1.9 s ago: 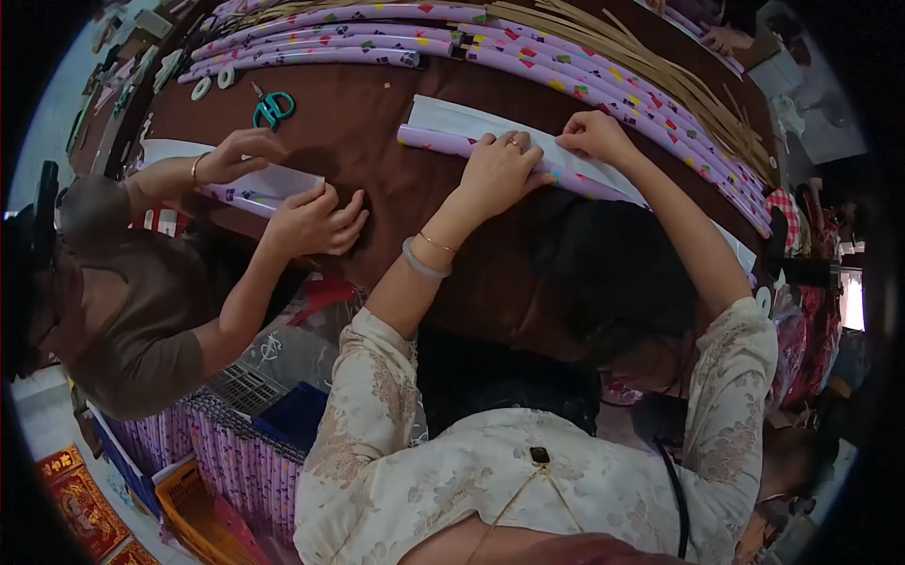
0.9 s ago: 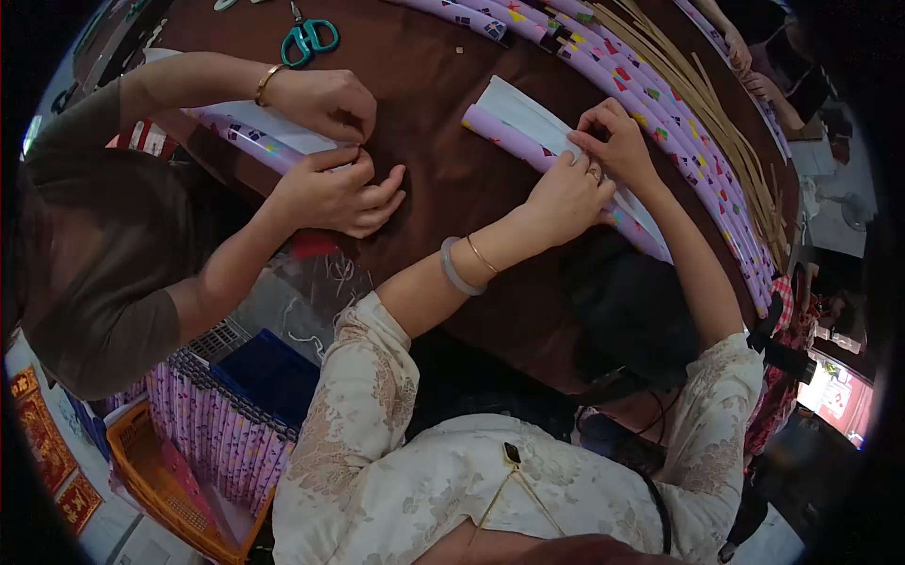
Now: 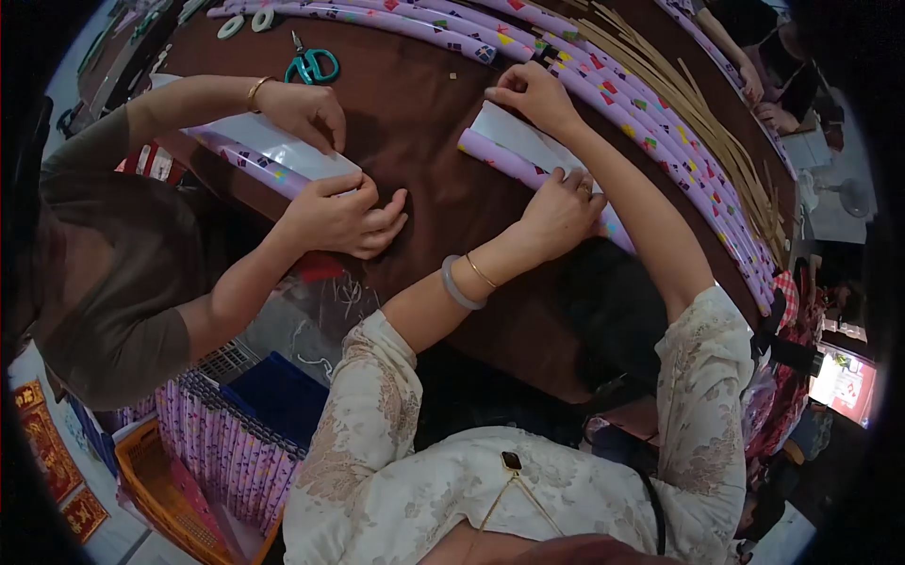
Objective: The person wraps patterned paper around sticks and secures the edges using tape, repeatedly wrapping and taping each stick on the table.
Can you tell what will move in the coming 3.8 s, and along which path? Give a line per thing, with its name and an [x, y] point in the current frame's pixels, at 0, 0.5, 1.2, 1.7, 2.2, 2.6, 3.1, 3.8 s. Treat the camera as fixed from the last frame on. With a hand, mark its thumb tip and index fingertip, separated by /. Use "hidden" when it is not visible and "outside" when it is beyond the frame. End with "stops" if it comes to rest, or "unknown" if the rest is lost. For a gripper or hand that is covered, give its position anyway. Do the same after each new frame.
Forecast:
purple patterned wrapping paper roll: [608, 220] [638, 233] [635, 229] [655, 244] [659, 235] [657, 228] [648, 221] [632, 211]
left hand: [600, 230]/[591, 202] [604, 220]/[594, 188] [524, 168]/[528, 162] [472, 151]/[464, 139] [438, 144]/[430, 135] [448, 147]/[434, 132] [436, 115]/[425, 101] [475, 95]/[462, 80]
right hand: [497, 94]/[509, 91] [714, 309]/[722, 308] [735, 309]/[728, 305] [739, 316]/[732, 313] [744, 316]/[736, 314] [749, 325]/[734, 320] [749, 325]/[733, 319] [681, 212]/[673, 207]

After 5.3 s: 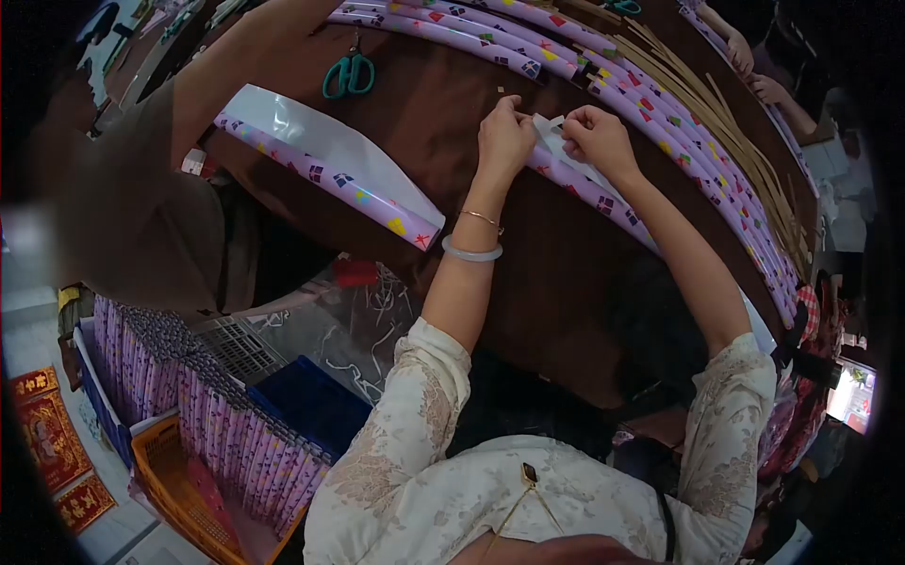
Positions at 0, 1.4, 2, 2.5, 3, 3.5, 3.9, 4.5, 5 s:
purple patterned wrapping paper roll: [633, 223] [669, 229] [680, 233] [673, 241] [687, 250] [691, 253] [723, 288] [692, 259] [692, 257]
white tape backing strip: [556, 126] [559, 135] [562, 136] [707, 230] [753, 416] [762, 354] [768, 426] [760, 429] [763, 394]
left hand: [528, 117]/[515, 100] [531, 114]/[521, 94] [549, 116]/[544, 99] [562, 145]/[556, 138] [561, 150]/[556, 143] [580, 182]/[570, 162] [579, 181]/[570, 162] [573, 178]/[567, 162] [580, 181]/[570, 162]
right hand: [563, 126]/[565, 129] [568, 139]/[570, 140] [566, 137]/[569, 137] [758, 275]/[754, 272] [757, 497]/[753, 503] [768, 367]/[772, 363] [776, 367]/[776, 364] [772, 432]/[769, 431] [772, 399]/[775, 399]

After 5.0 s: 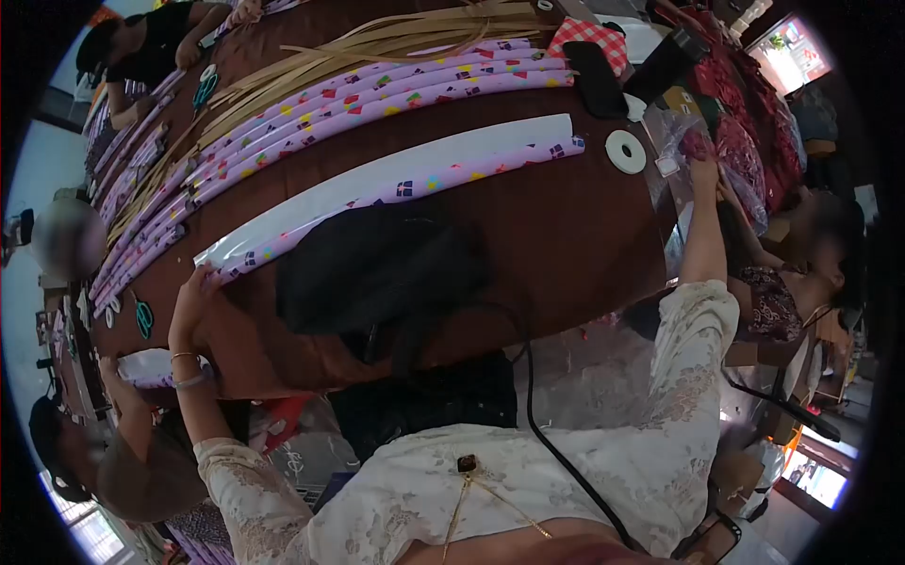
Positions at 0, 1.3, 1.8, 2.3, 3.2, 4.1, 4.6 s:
purple patterned wrapping paper roll: [375, 181] [345, 192] [344, 191] [342, 192] [310, 204] stops
left hand: [216, 275]/[211, 268] [219, 276]/[213, 274] [221, 277]/[214, 276] [218, 277]/[209, 268] [419, 513]/[429, 500] [502, 545]/[523, 536] [470, 551]/[491, 543]
right hand: [690, 149]/[695, 144] [349, 191]/[338, 178] [369, 166]/[373, 153] [430, 500]/[359, 485] [515, 383]/[497, 363] [490, 385]/[473, 368] [480, 406]/[465, 389]

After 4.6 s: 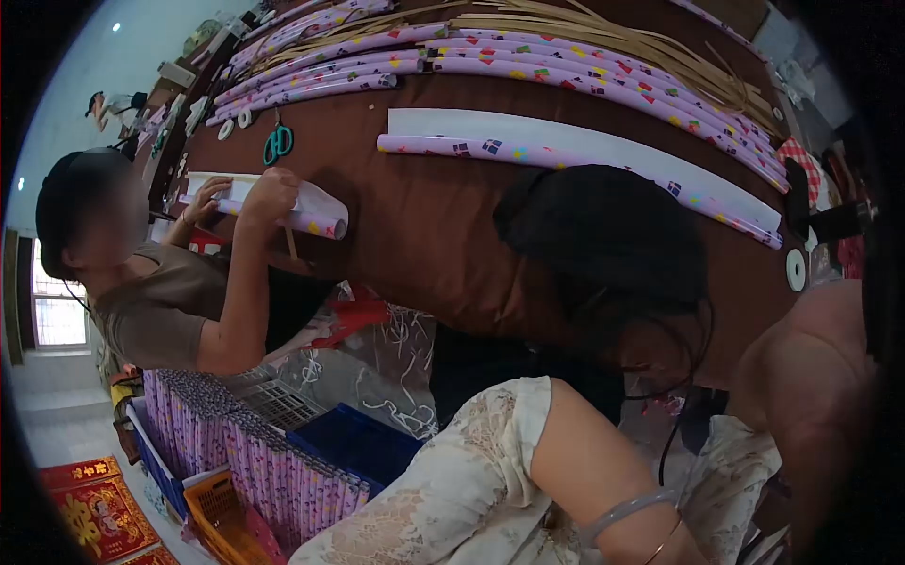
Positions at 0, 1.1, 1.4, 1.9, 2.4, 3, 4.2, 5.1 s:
left hand: [682, 555]/[700, 547] [541, 256]/[549, 237] [437, 133]/[430, 127] [472, 118]/[461, 115] [471, 122]/[460, 116] [471, 122]/[461, 119] [476, 117]/[468, 117] [504, 112]/[505, 107]
right hand: [799, 400]/[812, 380] [753, 250]/[752, 237] [733, 223]/[733, 217] [700, 187]/[699, 184] [572, 122]/[570, 116] [532, 124]/[533, 122] [697, 207]/[701, 194] [667, 164]/[666, 152]

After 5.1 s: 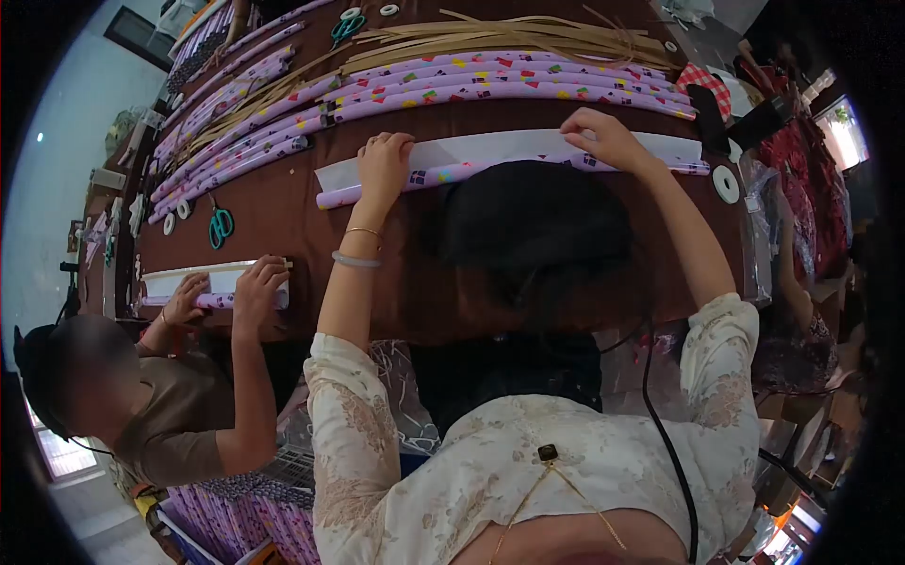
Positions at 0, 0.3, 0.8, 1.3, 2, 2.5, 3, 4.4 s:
left hand: [408, 144]/[408, 139] [409, 146]/[406, 145] [410, 148]/[408, 148] [409, 150]/[407, 151] [407, 149]/[406, 150] [410, 148]/[404, 137] [405, 148]/[389, 128] [388, 193]/[388, 173]
right hand: [570, 142]/[567, 131] [495, 141]/[484, 126] [448, 154]/[439, 145] [473, 155]/[467, 142] [550, 150]/[551, 139] [617, 162]/[617, 148] [625, 179]/[623, 154] [620, 177]/[618, 154]

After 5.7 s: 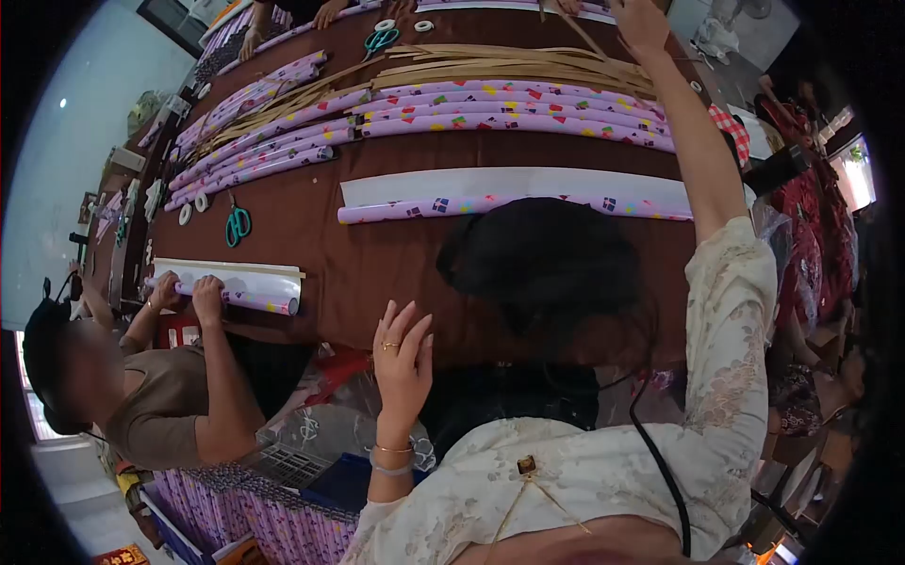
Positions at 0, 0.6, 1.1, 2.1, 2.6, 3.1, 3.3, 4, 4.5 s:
long brown cardboard strip: [577, 28] [469, 10] [443, 274] [550, 215] [588, 179] [583, 177] [582, 176] [549, 181] [528, 180]
left hand: [426, 337]/[427, 317] [524, 332]/[532, 313] [445, 281]/[425, 244] [347, 231]/[354, 240] [335, 189]/[336, 192] [336, 187]/[334, 190] [337, 186]/[335, 190] [341, 186]/[337, 190] [345, 191]/[335, 195]
right hand: [606, 6]/[609, 8] outside [562, 248]/[560, 238] [748, 223]/[748, 227] [738, 207]/[736, 205] [723, 201]/[720, 196] stops

